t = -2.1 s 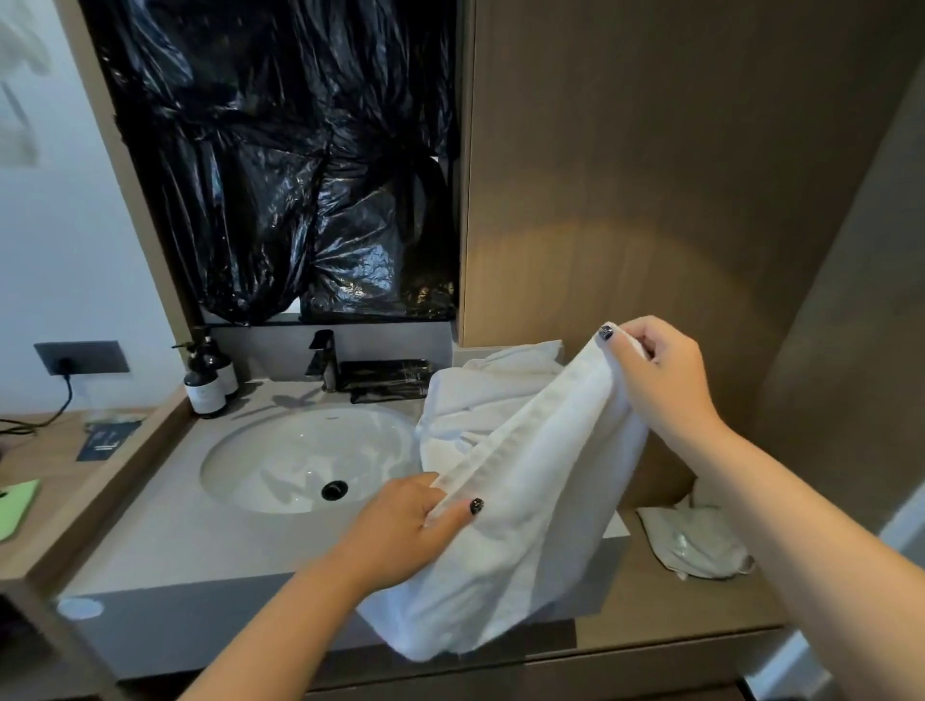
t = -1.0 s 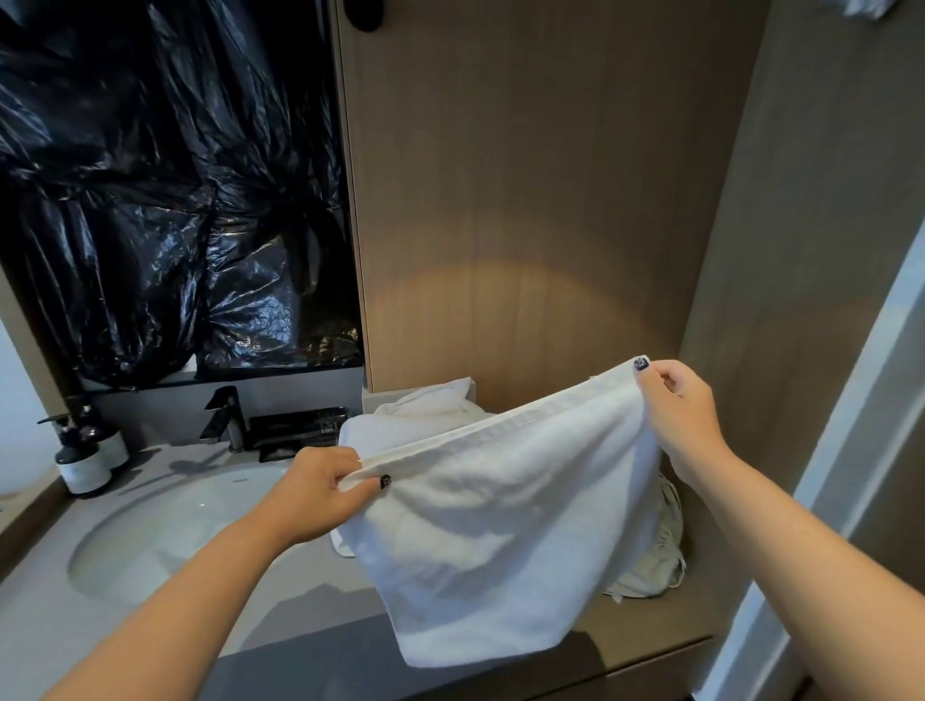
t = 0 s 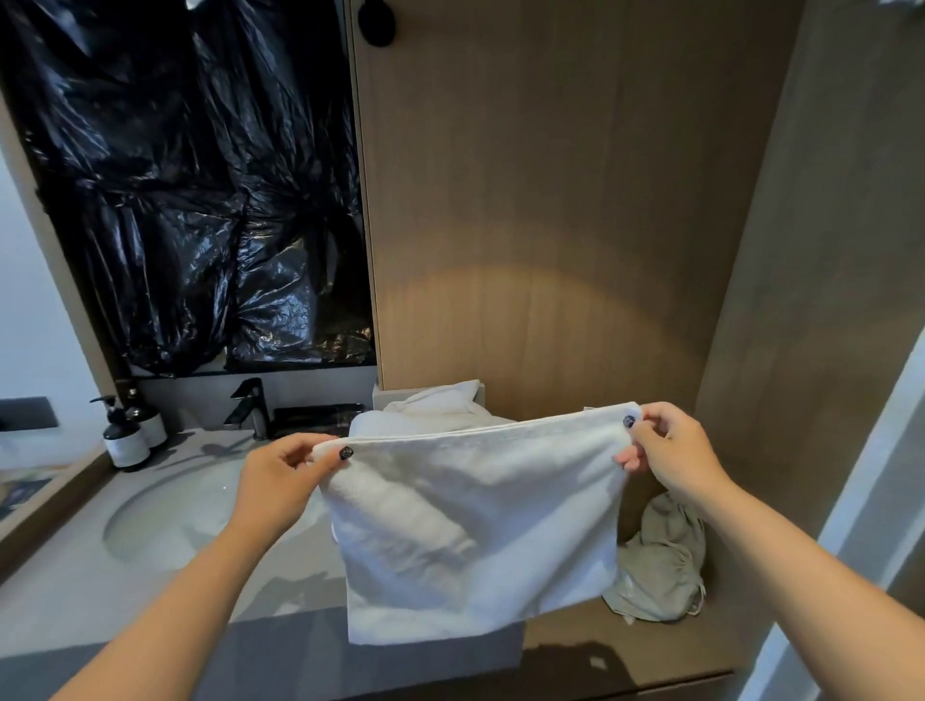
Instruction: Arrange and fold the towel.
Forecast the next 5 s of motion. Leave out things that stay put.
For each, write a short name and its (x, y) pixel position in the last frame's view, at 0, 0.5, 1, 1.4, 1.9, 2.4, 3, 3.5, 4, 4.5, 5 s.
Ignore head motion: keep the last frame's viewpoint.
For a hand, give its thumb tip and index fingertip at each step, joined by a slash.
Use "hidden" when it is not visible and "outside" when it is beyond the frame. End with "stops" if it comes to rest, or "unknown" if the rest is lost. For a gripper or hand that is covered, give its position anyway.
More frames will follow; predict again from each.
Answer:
white hand towel: (477, 523) (446, 547) (416, 498) (427, 511) stops
left hand: (345, 450)/(343, 442) (307, 452)/(302, 464) (313, 401)/(313, 402) (335, 418)/(335, 420) (406, 436)/(407, 417) (376, 442)/(366, 418) (395, 470)/(387, 443) (396, 521)/(397, 489) (374, 551)/(361, 518) (391, 583)/(398, 546) (363, 594)/(325, 573)
right hand: (637, 423)/(628, 424) (574, 428)/(566, 426) (507, 389)/(509, 386) (499, 396)/(500, 399) (424, 425)/(428, 412) (462, 414)/(474, 394) (456, 451)/(461, 418) (458, 506)/(473, 475) (406, 557)/(412, 521) (408, 579)/(411, 544) (483, 577)/(506, 538)

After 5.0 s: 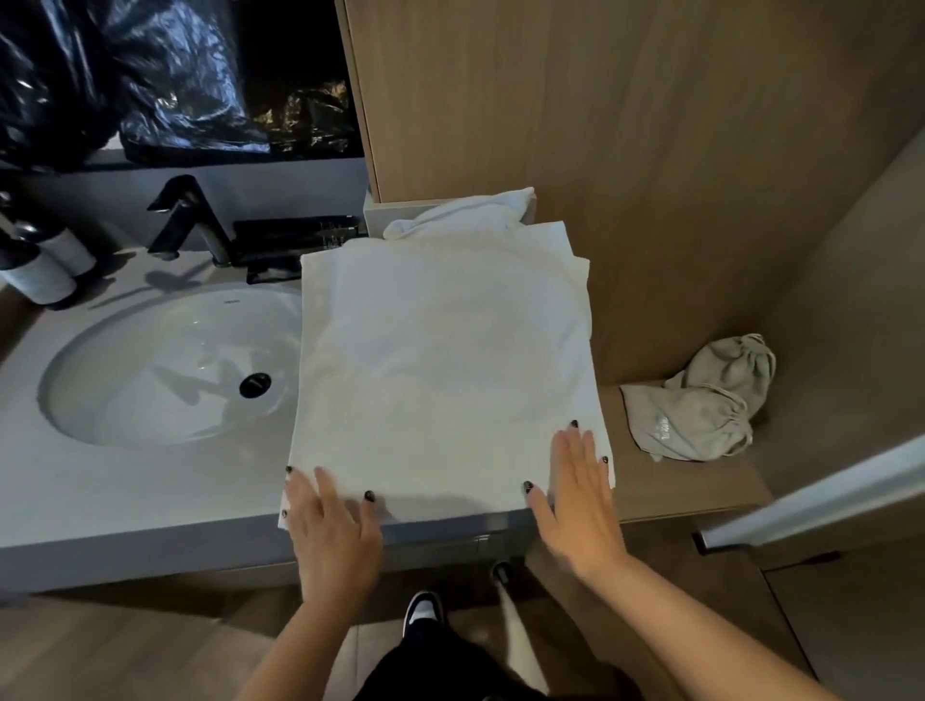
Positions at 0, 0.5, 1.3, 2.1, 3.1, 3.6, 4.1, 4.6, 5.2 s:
white hand towel: (448, 376) (453, 373) (452, 377) (464, 393) (446, 338) (443, 340) (439, 328) (428, 341) (371, 502)
left hand: (371, 492)/(320, 463) (378, 497)/(385, 501) (292, 515)/(293, 508) (295, 554)/(283, 505) (282, 291)/(283, 298) (314, 292)/(317, 292) (293, 290)/(302, 299) (238, 318)/(253, 324) (147, 443)/(159, 486)
right hand: (527, 480)/(559, 428) (422, 493)/(427, 500) (623, 477)/(635, 464) (660, 467)/(650, 441) (586, 241)/(589, 240) (558, 234)/(553, 231) (553, 227)/(549, 220) (598, 250)/(597, 240) (569, 396)/(563, 399)

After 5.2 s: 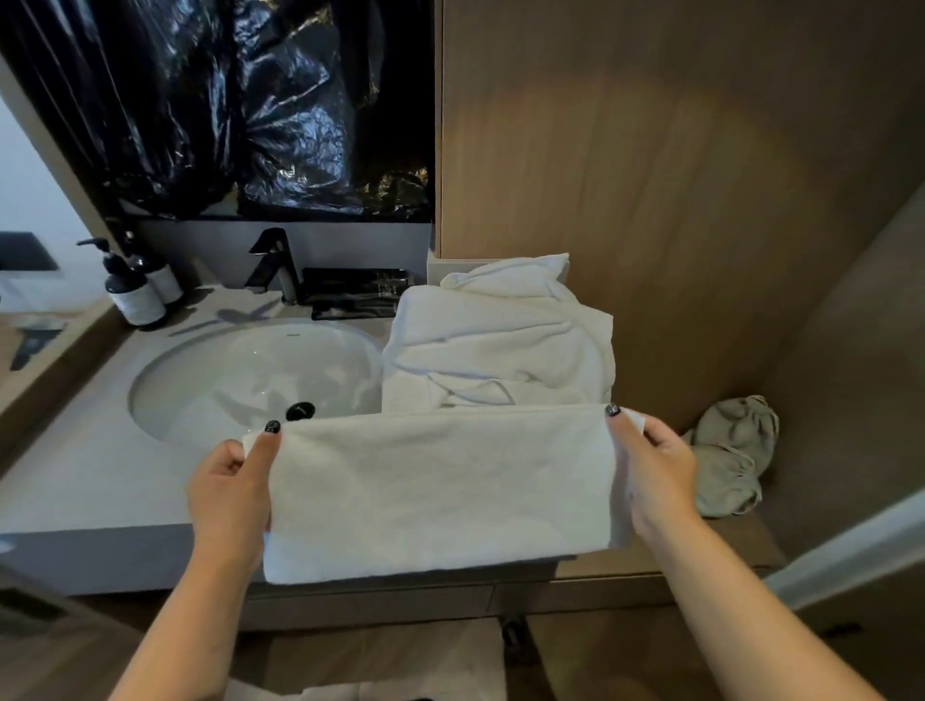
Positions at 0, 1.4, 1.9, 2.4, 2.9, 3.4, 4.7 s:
white hand towel: (441, 494) (388, 488) stops
left hand: (273, 425)/(271, 465) (267, 422)/(256, 437) (266, 421)/(256, 432) (363, 464)/(361, 432) (331, 457)/(323, 418) (336, 470)/(334, 432) (395, 478)/(402, 435)
right hand: (611, 410)/(606, 413) (504, 415)/(511, 411) (505, 413)/(511, 413) (380, 470)/(377, 447) (450, 454)/(463, 409) (366, 485)/(374, 454) (422, 518)/(440, 509)

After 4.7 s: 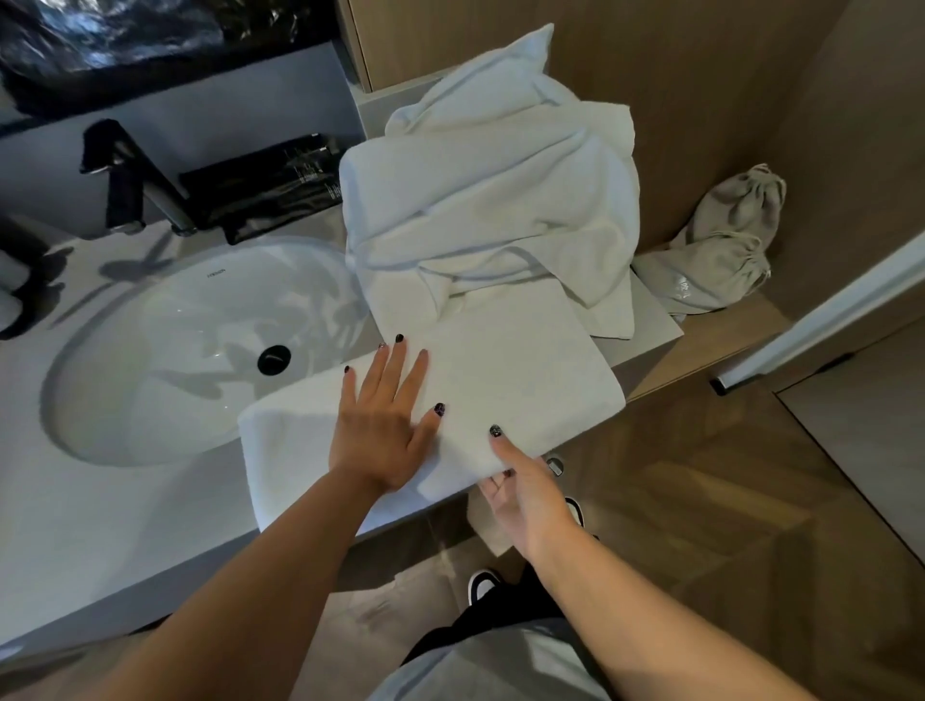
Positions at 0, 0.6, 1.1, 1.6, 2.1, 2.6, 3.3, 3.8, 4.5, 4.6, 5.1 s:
white hand towel: (434, 409) (435, 410) (433, 408) (434, 408) (435, 410) (434, 415) (433, 419) (437, 422) (447, 444) (452, 444) (441, 414)
left hand: (436, 405)/(419, 352) (457, 426)/(420, 353) (458, 423)/(421, 351) (463, 439)/(422, 348) (462, 441)/(422, 351) (409, 462)/(401, 429) (370, 498)/(372, 489) (293, 534)/(302, 523) (294, 614)/(302, 521) (305, 592)/(302, 519) (267, 511)/(278, 503)
right hand: (486, 437)/(496, 417) (577, 403)/(590, 384) (511, 427)/(506, 417) (497, 450)/(498, 433) (601, 393)/(597, 382) (543, 425)/(534, 416) (476, 455)/(478, 440) (569, 409)/(572, 399) (639, 422)/(595, 388) (640, 415)/(598, 382) (603, 349)/(605, 359)

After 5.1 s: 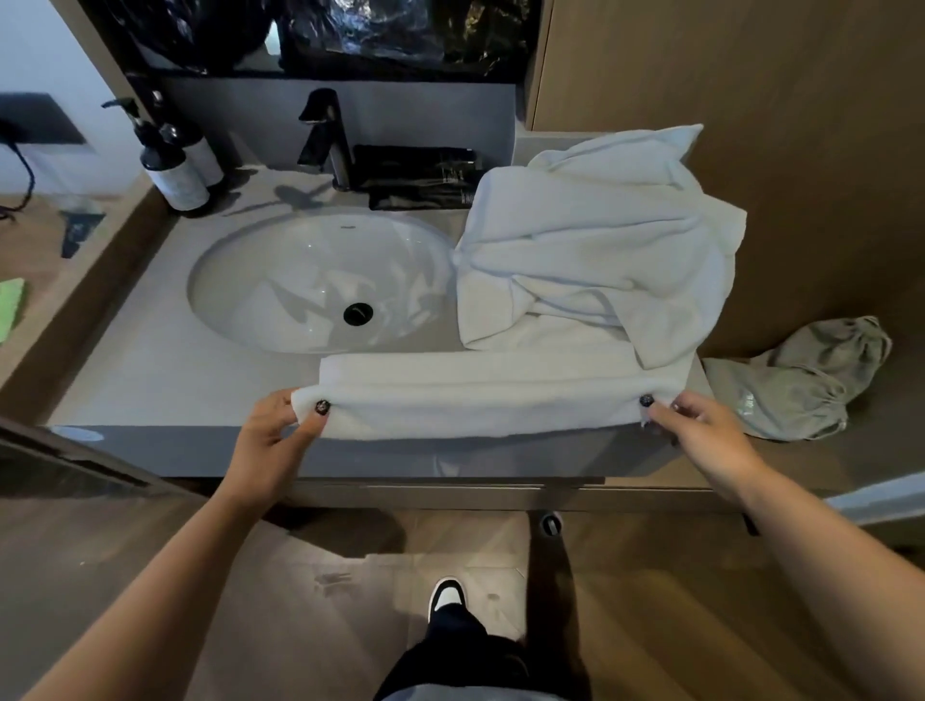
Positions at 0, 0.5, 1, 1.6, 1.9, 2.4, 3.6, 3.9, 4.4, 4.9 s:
white hand towel: (484, 395) (477, 378) (479, 377) (487, 381) (480, 377) (477, 375) (473, 373) (473, 388) (537, 402) (650, 362)
left hand: (323, 408)/(336, 404) (333, 355)/(325, 391) (336, 355)/(323, 386) (440, 355)/(430, 354) (437, 354)/(433, 355) (415, 365)/(416, 331) (480, 362)/(471, 348) (488, 373)/(461, 353) (513, 417)/(478, 420) (641, 353)/(646, 329)
right hand: (643, 403)/(641, 412) (626, 366)/(636, 393) (628, 359)/(639, 386) (627, 351)/(636, 372) (521, 370)/(513, 325) (497, 377)/(496, 326) (556, 367)/(565, 332) (530, 408)/(565, 409) (548, 394)/(551, 389) (686, 295)/(740, 248)

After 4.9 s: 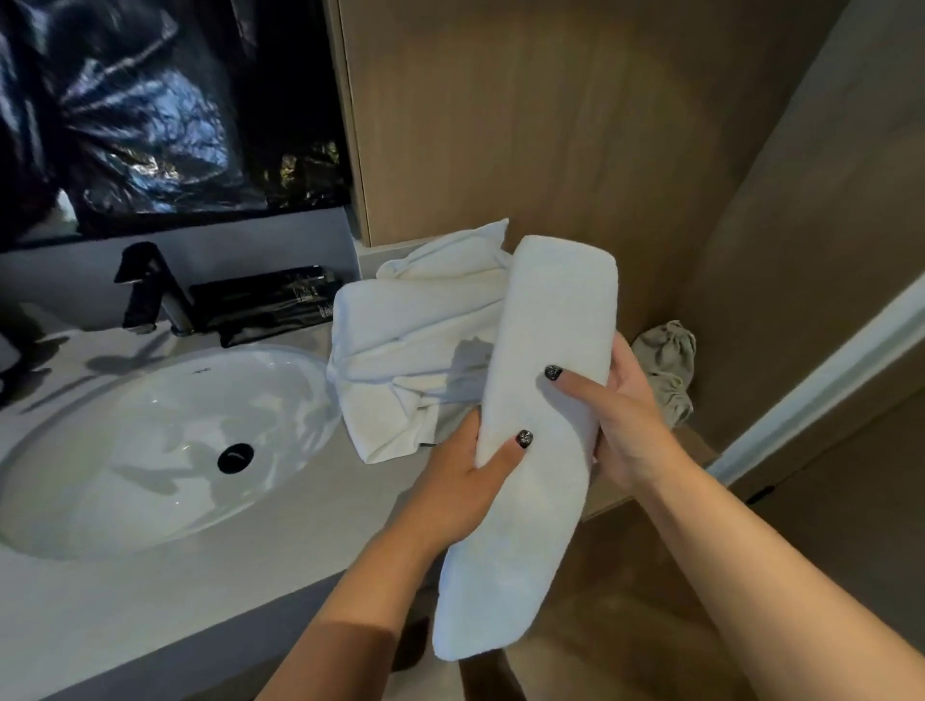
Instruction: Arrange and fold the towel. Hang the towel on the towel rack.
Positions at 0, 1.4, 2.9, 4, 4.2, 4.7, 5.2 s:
white hand towel: (535, 441) hidden hidden outside outside outside outside

